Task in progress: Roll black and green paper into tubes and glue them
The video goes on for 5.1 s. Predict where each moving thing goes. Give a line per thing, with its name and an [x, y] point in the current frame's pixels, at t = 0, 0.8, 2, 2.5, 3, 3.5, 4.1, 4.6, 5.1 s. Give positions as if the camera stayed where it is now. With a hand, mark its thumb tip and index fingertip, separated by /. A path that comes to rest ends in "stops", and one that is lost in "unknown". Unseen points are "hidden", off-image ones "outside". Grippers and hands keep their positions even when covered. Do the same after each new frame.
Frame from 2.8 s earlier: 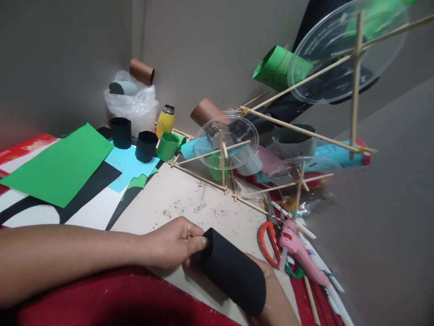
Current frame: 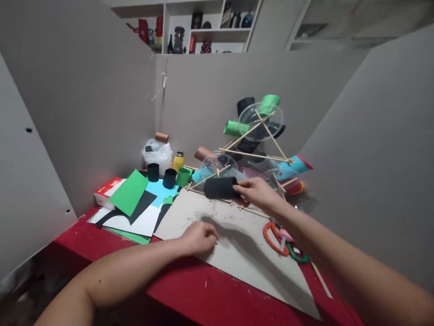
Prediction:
black paper tube: [221, 188] [172, 190] [229, 213] [224, 221] [224, 221] [223, 224] [227, 210] [222, 208] [222, 210]
left hand: [216, 240]/[219, 242] [212, 252]/[211, 250] [215, 208]/[218, 223] [212, 216]/[214, 224] [213, 214]/[215, 226] [208, 217]/[218, 214] [211, 210]/[217, 200] [217, 210]/[217, 218] [218, 211]/[216, 217]
right hand: [226, 189]/[235, 198] [171, 183]/[174, 183] [225, 214]/[226, 223] [221, 226]/[224, 226] [221, 226]/[224, 230] [237, 204]/[235, 216] [237, 206]/[239, 216] [232, 209]/[233, 220] [230, 211]/[231, 220]

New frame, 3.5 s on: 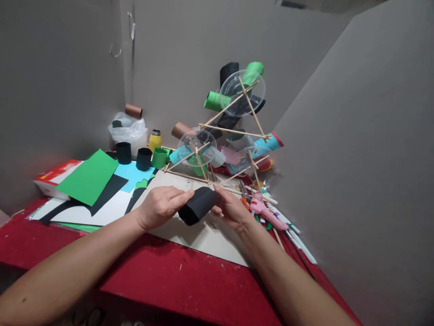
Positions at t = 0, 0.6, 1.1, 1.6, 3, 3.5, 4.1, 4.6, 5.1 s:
black paper tube: [198, 206] [202, 191] [197, 189] [197, 191] [198, 215] [190, 223] [189, 215] [183, 192] [185, 192]
left hand: [182, 200]/[193, 196] [185, 192]/[192, 181] [192, 192]/[192, 200] [192, 193]/[191, 199] [193, 201]/[195, 182] [198, 228]/[208, 203] [194, 215]/[207, 191] [182, 187]/[179, 176] [183, 187]/[177, 183]
right hand: [213, 183]/[210, 196] [213, 185]/[215, 195] [207, 189]/[208, 200] [205, 191]/[206, 200] [208, 214]/[210, 220] [198, 220]/[198, 230] [195, 210]/[190, 211] [212, 190]/[206, 198] [207, 192]/[195, 207]

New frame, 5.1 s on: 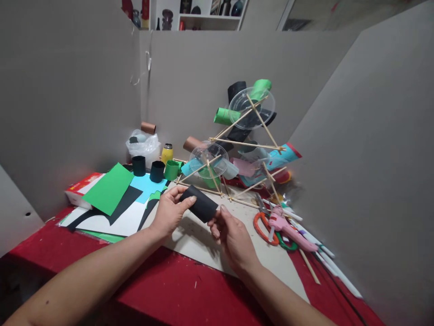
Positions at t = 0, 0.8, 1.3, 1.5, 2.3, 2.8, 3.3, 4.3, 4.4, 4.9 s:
black paper tube: [199, 204] [216, 215] [216, 212] [214, 212] [208, 211] [211, 212] stops
left hand: [197, 199]/[191, 195] [211, 213]/[217, 213] [213, 211]/[217, 207] [207, 205]/[216, 211] [204, 197]/[209, 205] [208, 202]/[214, 209] [208, 205]/[216, 213] [216, 216]/[218, 212] stops
right hand: [222, 205]/[210, 220] [227, 220]/[232, 237] [227, 219]/[225, 227] [225, 221]/[223, 224] [227, 236]/[225, 236] [227, 218]/[230, 224] [225, 216]/[225, 214] [225, 214]/[222, 216] [225, 214]/[222, 218] [226, 215]/[225, 223]

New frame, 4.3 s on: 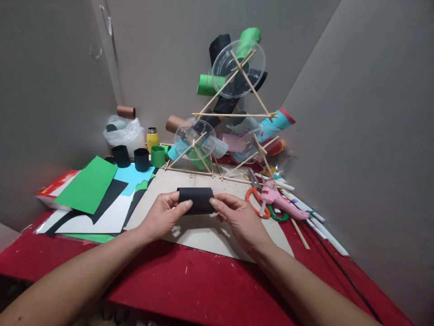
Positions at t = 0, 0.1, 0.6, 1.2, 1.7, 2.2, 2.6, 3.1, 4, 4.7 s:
black paper tube: [195, 200] [195, 200] [197, 201] [197, 201] [193, 201] [196, 203] [194, 204] [194, 205] [248, 201] [200, 196]
left hand: [197, 203]/[202, 197] [196, 202]/[202, 197] [196, 202]/[203, 197] [198, 203]/[201, 197] [195, 201]/[197, 198] [197, 205]/[199, 200] [198, 206]/[198, 203] [197, 206]/[197, 203] [174, 186]/[182, 193] [191, 198]/[196, 193]
right hand: [209, 199]/[207, 201] [209, 199]/[207, 203] [210, 200]/[211, 207] [209, 201]/[210, 207] [206, 203]/[205, 206] [207, 204]/[208, 210] [205, 205]/[206, 211] [205, 205]/[206, 214] [245, 202]/[240, 211] [212, 201]/[213, 205]

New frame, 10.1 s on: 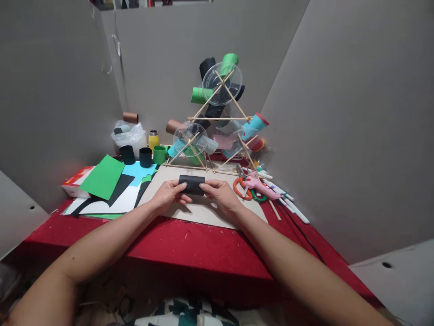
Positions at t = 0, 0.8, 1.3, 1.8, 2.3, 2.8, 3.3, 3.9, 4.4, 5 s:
black paper tube: [191, 185] [191, 186] [191, 186] [190, 186] [191, 187] [193, 187] [193, 187] [193, 187] [196, 183] [211, 176]
left hand: [189, 184]/[191, 186] [192, 188]/[192, 188] [191, 188]/[192, 188] [191, 188]/[192, 189] [192, 188]/[191, 190] [192, 188]/[192, 190] [192, 186]/[193, 189] [192, 188]/[193, 190] [186, 178]/[186, 181] [179, 173]/[181, 176]
right hand: [199, 185]/[203, 192] [199, 186]/[202, 192] [199, 186]/[201, 191] [197, 187]/[199, 191] [199, 188]/[203, 194] [201, 188]/[199, 190] [200, 188]/[202, 192] [201, 188]/[203, 192] [204, 184]/[206, 187] [222, 180]/[222, 182]

